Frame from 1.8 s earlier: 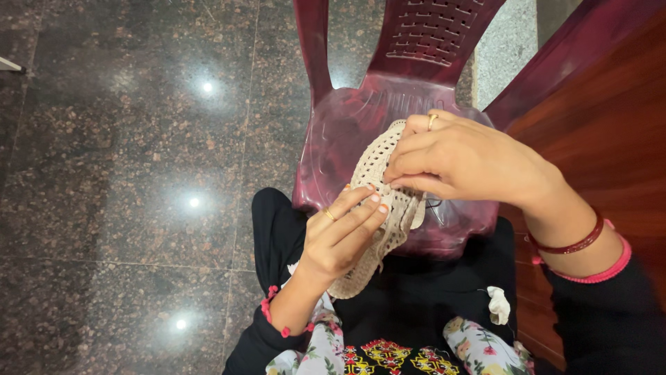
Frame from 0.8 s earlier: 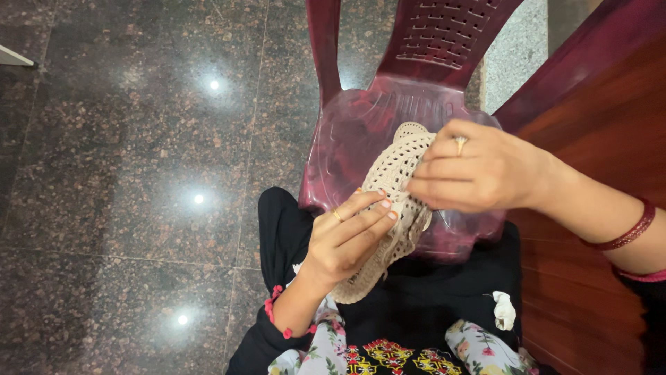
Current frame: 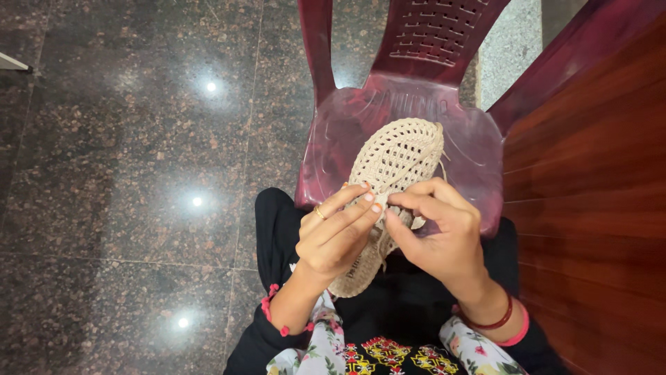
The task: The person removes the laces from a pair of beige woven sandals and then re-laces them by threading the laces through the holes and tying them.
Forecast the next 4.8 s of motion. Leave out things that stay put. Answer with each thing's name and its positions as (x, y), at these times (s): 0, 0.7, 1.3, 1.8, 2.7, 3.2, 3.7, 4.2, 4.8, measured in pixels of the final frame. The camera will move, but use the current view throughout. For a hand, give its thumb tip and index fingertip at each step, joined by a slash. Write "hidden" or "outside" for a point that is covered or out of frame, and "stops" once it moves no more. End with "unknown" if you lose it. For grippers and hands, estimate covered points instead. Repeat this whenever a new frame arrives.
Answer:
beige woven sandal: (383, 198) (383, 197) (378, 193) (380, 201) (373, 196) (369, 192) (373, 192) (386, 187) (376, 193)
beige sandal lace: (395, 190) (393, 199) (382, 194) (386, 167) (383, 180) (372, 185) (372, 187) (383, 199) (378, 197)
left hand: (371, 210)/(375, 203) (376, 208)/(376, 203) (366, 204)/(370, 199) (367, 203)/(370, 199) (358, 192)/(354, 189) (352, 186)/(346, 182) (358, 186)/(352, 185) (371, 208)/(377, 188) (374, 210)/(390, 201)
right hand: (390, 212)/(394, 198) (382, 216)/(394, 210) (375, 222)/(385, 219) (401, 173)/(394, 153) (403, 181)/(416, 178) (389, 212)/(399, 180) (396, 205)/(405, 173) (416, 194)/(423, 181) (391, 210)/(397, 193)

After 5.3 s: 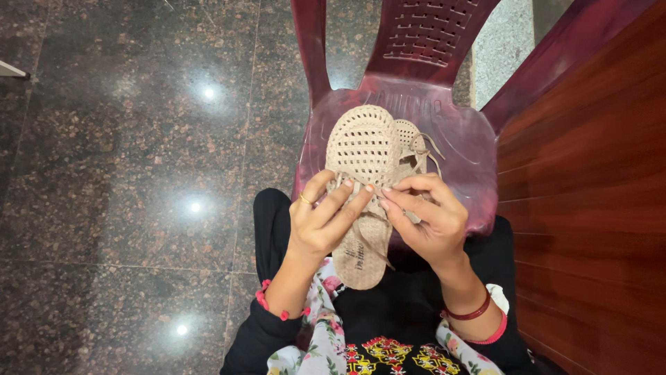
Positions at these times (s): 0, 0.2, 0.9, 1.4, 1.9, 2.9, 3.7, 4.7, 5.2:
beige woven sandal: (363, 193) (360, 193) (355, 192) (349, 190) (338, 185) (323, 178) (321, 177) (351, 190) (352, 191)
beige sandal lace: (373, 190) (372, 190) (373, 193) (372, 191) (369, 185) (362, 177) (364, 169) (405, 194) (402, 180)
left hand: (354, 201)/(370, 187) (350, 197)/(366, 184) (348, 196)/(362, 182) (343, 193)/(354, 180) (320, 185)/(340, 172) (304, 186)/(319, 167) (303, 184)/(320, 167) (347, 197)/(360, 186) (347, 198)/(362, 185)
right hand: (388, 198)/(388, 186) (388, 196)/(392, 187) (394, 206)/(399, 197) (400, 207)/(411, 204) (407, 203)/(419, 201) (419, 187)/(428, 182) (420, 182)/(419, 188) (382, 200)/(387, 192) (388, 187)/(393, 174)

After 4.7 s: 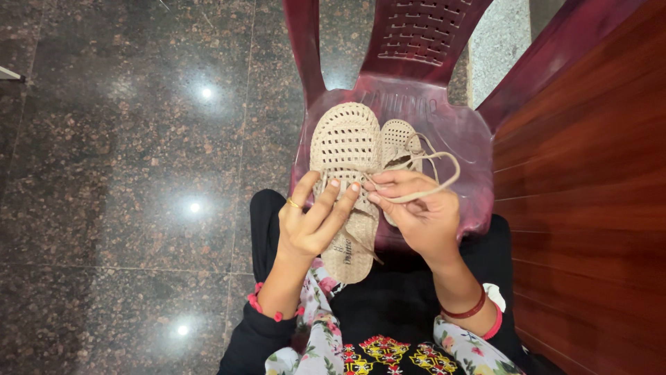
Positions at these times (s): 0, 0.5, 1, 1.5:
beige sandal lace: (401, 193) (398, 180) (395, 174) (394, 173)
right hand: (378, 199)/(383, 192) (384, 186)/(389, 173) (385, 182)/(388, 175) (394, 181)/(393, 178)

